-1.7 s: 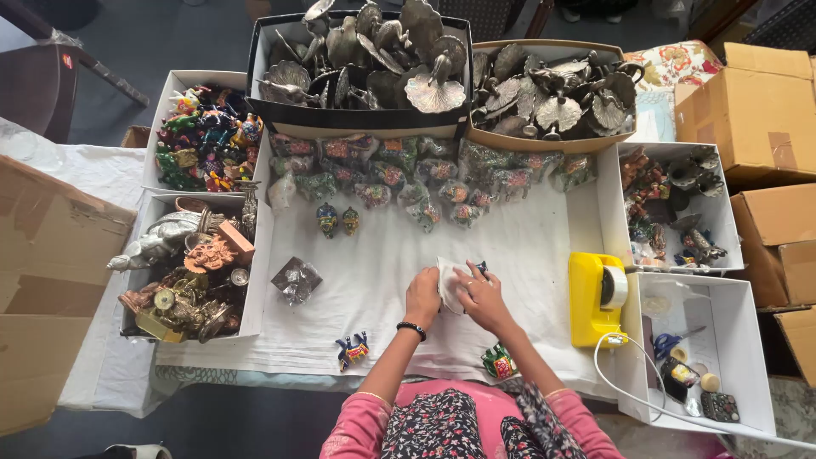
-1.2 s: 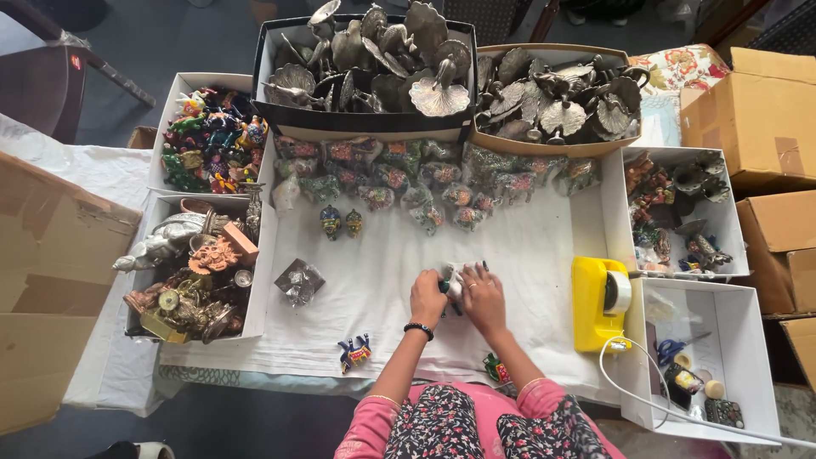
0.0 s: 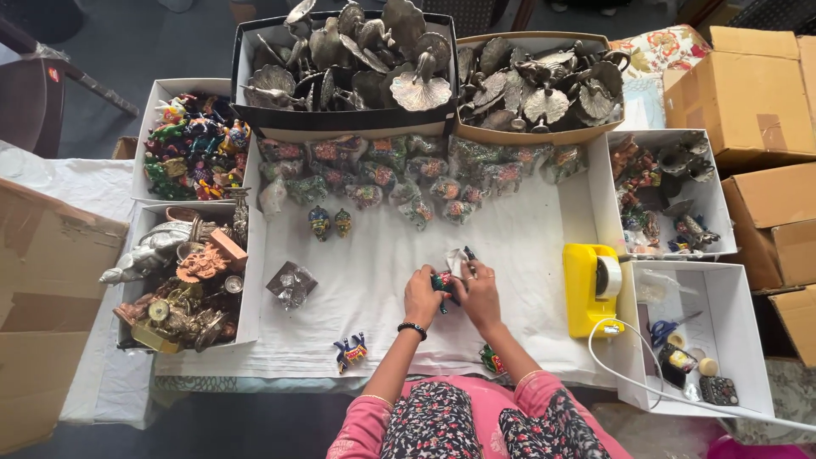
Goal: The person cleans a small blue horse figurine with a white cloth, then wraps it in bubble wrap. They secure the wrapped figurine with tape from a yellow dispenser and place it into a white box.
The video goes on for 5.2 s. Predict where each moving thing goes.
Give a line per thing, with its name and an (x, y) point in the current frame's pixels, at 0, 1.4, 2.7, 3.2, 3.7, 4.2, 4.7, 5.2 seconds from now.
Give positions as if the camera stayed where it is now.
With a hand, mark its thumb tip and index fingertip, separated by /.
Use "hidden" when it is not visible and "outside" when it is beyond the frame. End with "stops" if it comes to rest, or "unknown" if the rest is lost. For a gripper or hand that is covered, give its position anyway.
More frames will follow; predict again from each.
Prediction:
small white cloth: (456, 263) (443, 284) (458, 267) (450, 266) (438, 271) (468, 246) (454, 263) (456, 257)
left hand: (447, 294)/(433, 274) (437, 293)/(431, 276) (448, 287)/(447, 262) (436, 279)/(431, 268) (436, 281)/(436, 267) (435, 284)/(437, 258) (444, 283)/(443, 268) (444, 290)/(447, 273)
right hand: (455, 280)/(462, 262) (445, 293)/(440, 279) (462, 265)/(466, 245) (445, 284)/(438, 261) (445, 273)/(439, 263) (472, 271)/(449, 257) (451, 266)/(453, 258) (454, 256)/(461, 261)

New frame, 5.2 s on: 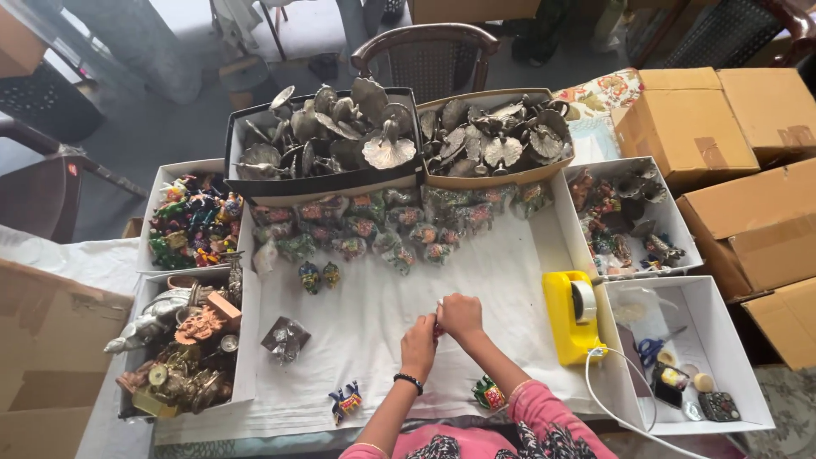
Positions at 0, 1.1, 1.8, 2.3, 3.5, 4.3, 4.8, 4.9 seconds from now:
blue horse figurine: (439, 328) (437, 327) (437, 328) (438, 326) (442, 310) (427, 314) (415, 308) (413, 306)
small white cloth: (441, 303) (438, 302) (438, 303) (437, 300) (438, 313) (428, 312) (428, 290) (425, 301)
left hand: (433, 337)/(434, 320) (434, 336)/(433, 321) (433, 338)/(432, 322) (433, 339)/(432, 322) (445, 316)/(458, 319) (424, 319)/(440, 311) (405, 308)/(417, 300) (406, 307)/(415, 299)
right hand: (439, 302)/(447, 307) (437, 302)/(445, 306) (435, 302)/(446, 307) (431, 298)/(441, 304) (438, 318)/(437, 299) (427, 315)/(424, 295) (437, 294)/(436, 284) (424, 306)/(427, 292)

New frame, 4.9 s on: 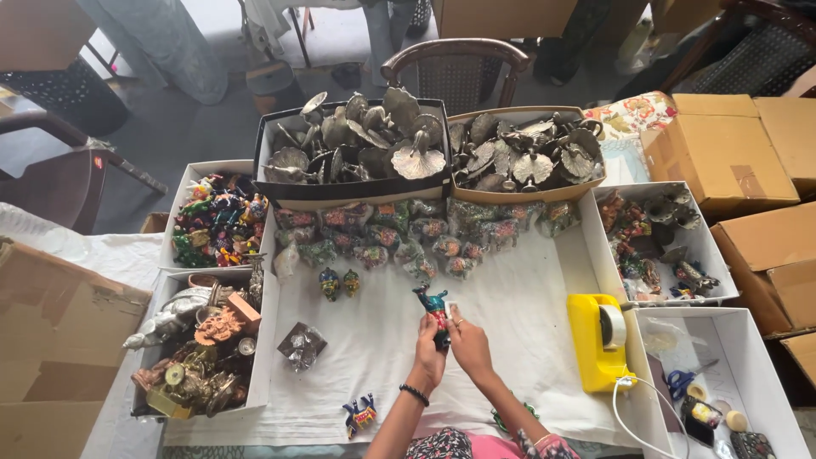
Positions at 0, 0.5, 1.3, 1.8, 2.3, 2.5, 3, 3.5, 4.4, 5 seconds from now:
blue horse figurine: (436, 316) (436, 319) (445, 325) (446, 334) (446, 328) (450, 317) (455, 321) (427, 325) (435, 333) (433, 331)
small white cloth: (449, 311) (466, 315) (464, 324) (452, 326) (451, 321) (460, 316) (471, 319) (453, 297) (445, 335) (448, 338)
left hand: (428, 316)/(437, 308) (416, 314)/(439, 313) (433, 320)/(448, 320) (434, 320)/(451, 332) (435, 317)/(453, 326) (438, 309)/(455, 312) (446, 314)/(449, 304) (417, 319)/(422, 310) (423, 324)/(433, 322) (425, 327)/(418, 318)
right hand: (448, 317)/(451, 302) (476, 313)/(478, 310) (468, 318)/(464, 310) (457, 340)/(464, 308) (453, 344)/(471, 295) (480, 325)/(494, 288) (469, 322)/(471, 314) (455, 301)/(467, 300) (454, 318)/(445, 321) (446, 345)/(448, 336)

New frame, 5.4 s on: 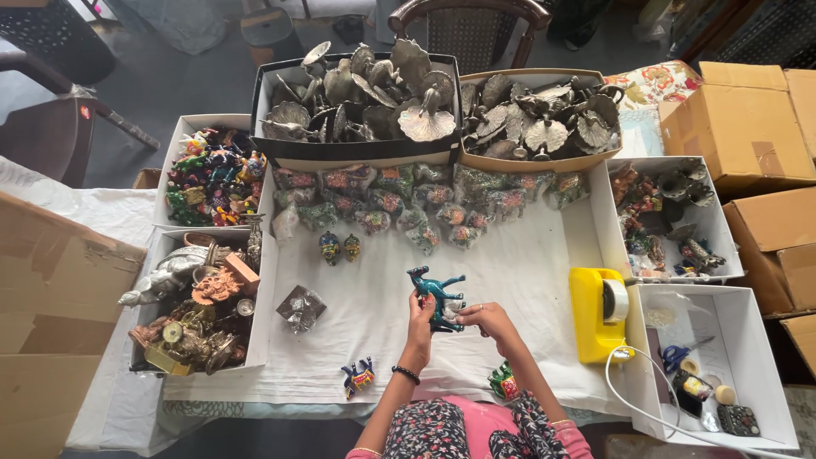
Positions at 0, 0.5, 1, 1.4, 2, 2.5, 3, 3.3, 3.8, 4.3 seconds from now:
small white cloth: (455, 310) (480, 281) (449, 286) (445, 288) (450, 288) (438, 317) (458, 306) (480, 286) (445, 304) (469, 269)
left hand: (429, 295)/(428, 286) (427, 292)/(441, 284) (438, 296)/(442, 286) (425, 293)/(439, 286) (426, 295)/(441, 298) (422, 299)/(433, 292) (429, 299)/(442, 290) (421, 295)/(436, 291) (408, 290)/(438, 286) (430, 295)/(434, 285)
right hand: (461, 320)/(457, 315) (490, 288)/(492, 287) (469, 294)/(467, 285) (460, 305)/(458, 297) (471, 298)/(471, 291) (460, 320)/(455, 315) (468, 306)/(465, 297) (495, 292)/(494, 287) (464, 314)/(461, 305) (492, 287)/(491, 279)

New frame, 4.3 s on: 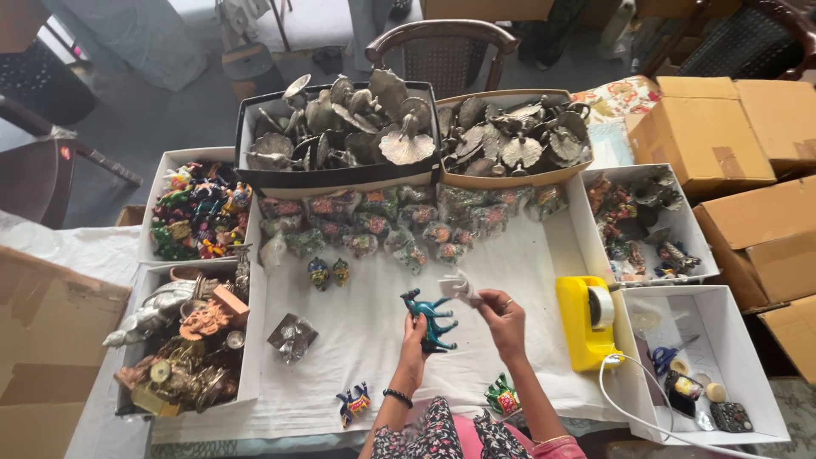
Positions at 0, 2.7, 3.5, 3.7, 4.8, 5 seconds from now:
blue horse figurine: (428, 323) (435, 326) (452, 287) (447, 288) (442, 294) (442, 294)
small white cloth: (458, 286) (516, 302) stops
clear plastic wrap: (650, 312) (650, 312) (659, 307) (655, 303) (527, 274) (490, 282)
left hand: (419, 314)/(423, 304) (435, 322)/(432, 312) (451, 302)/(439, 279) (479, 298)/(471, 273) (519, 282)/(508, 262) (481, 292)/(480, 278)
right hand: (480, 302)/(478, 294) (772, 443)/(779, 449) (667, 308)/(685, 290) (655, 308)/(667, 302) (532, 299)/(535, 268) (493, 293)/(491, 267)

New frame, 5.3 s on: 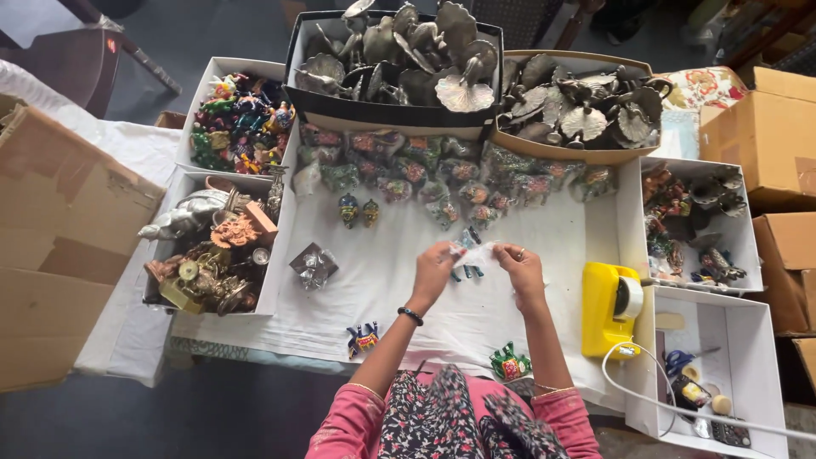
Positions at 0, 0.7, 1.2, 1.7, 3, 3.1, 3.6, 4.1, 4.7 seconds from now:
clear plastic wrap: (477, 255) (476, 256) (477, 256) (494, 276) (464, 297) (465, 295) (463, 292) (453, 264) (461, 263)
left hand: (465, 255)/(461, 251) (442, 234)/(449, 247) (452, 233)/(452, 220) (488, 285)/(484, 273) (446, 277)/(456, 282) (442, 275)/(451, 275) (442, 296)/(437, 261) (429, 230)/(428, 213) (454, 279)/(446, 242)
right hand: (497, 248)/(492, 248) (519, 247)/(511, 252) (516, 259)/(513, 260) (490, 288)/(493, 264) (496, 286)/(489, 287) (494, 287)/(487, 288) (485, 314)/(485, 292) (479, 274)/(483, 276) (476, 259)/(480, 265)

